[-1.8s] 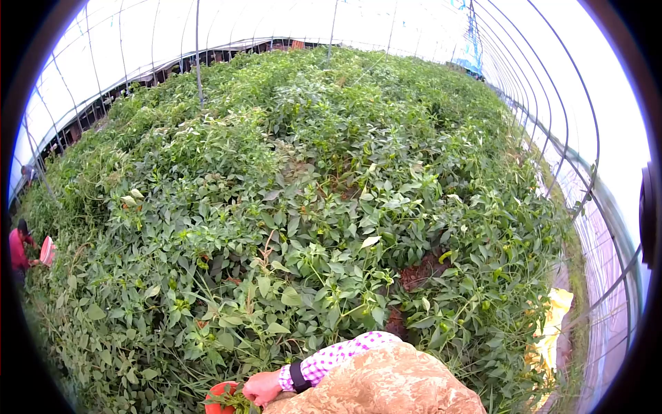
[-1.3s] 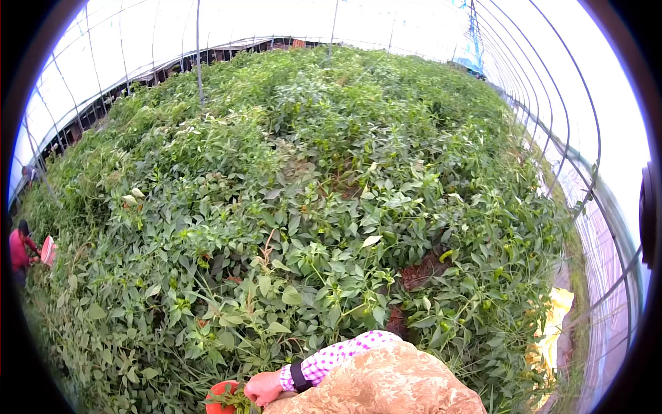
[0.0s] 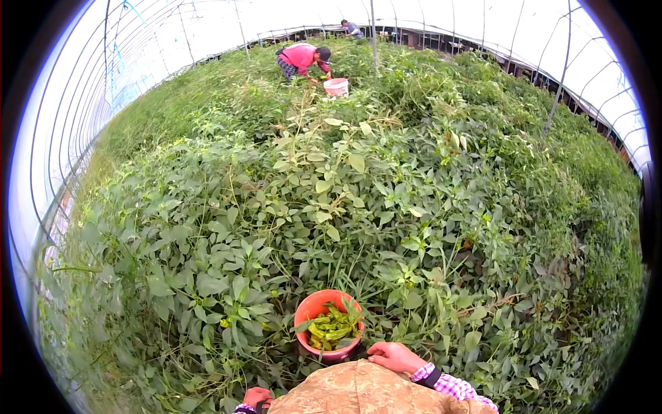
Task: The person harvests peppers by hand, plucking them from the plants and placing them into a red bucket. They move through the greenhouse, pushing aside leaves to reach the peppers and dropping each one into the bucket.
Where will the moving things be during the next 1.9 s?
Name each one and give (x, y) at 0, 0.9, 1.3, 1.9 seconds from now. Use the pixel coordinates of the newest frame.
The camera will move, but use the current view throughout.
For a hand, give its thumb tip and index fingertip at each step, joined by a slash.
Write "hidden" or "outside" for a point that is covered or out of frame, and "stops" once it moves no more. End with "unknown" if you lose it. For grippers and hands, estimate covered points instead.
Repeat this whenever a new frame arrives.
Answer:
left hand: (269, 391)/(270, 389) (271, 386)/(273, 386) (268, 385)/(269, 384) (263, 366)/(265, 363)

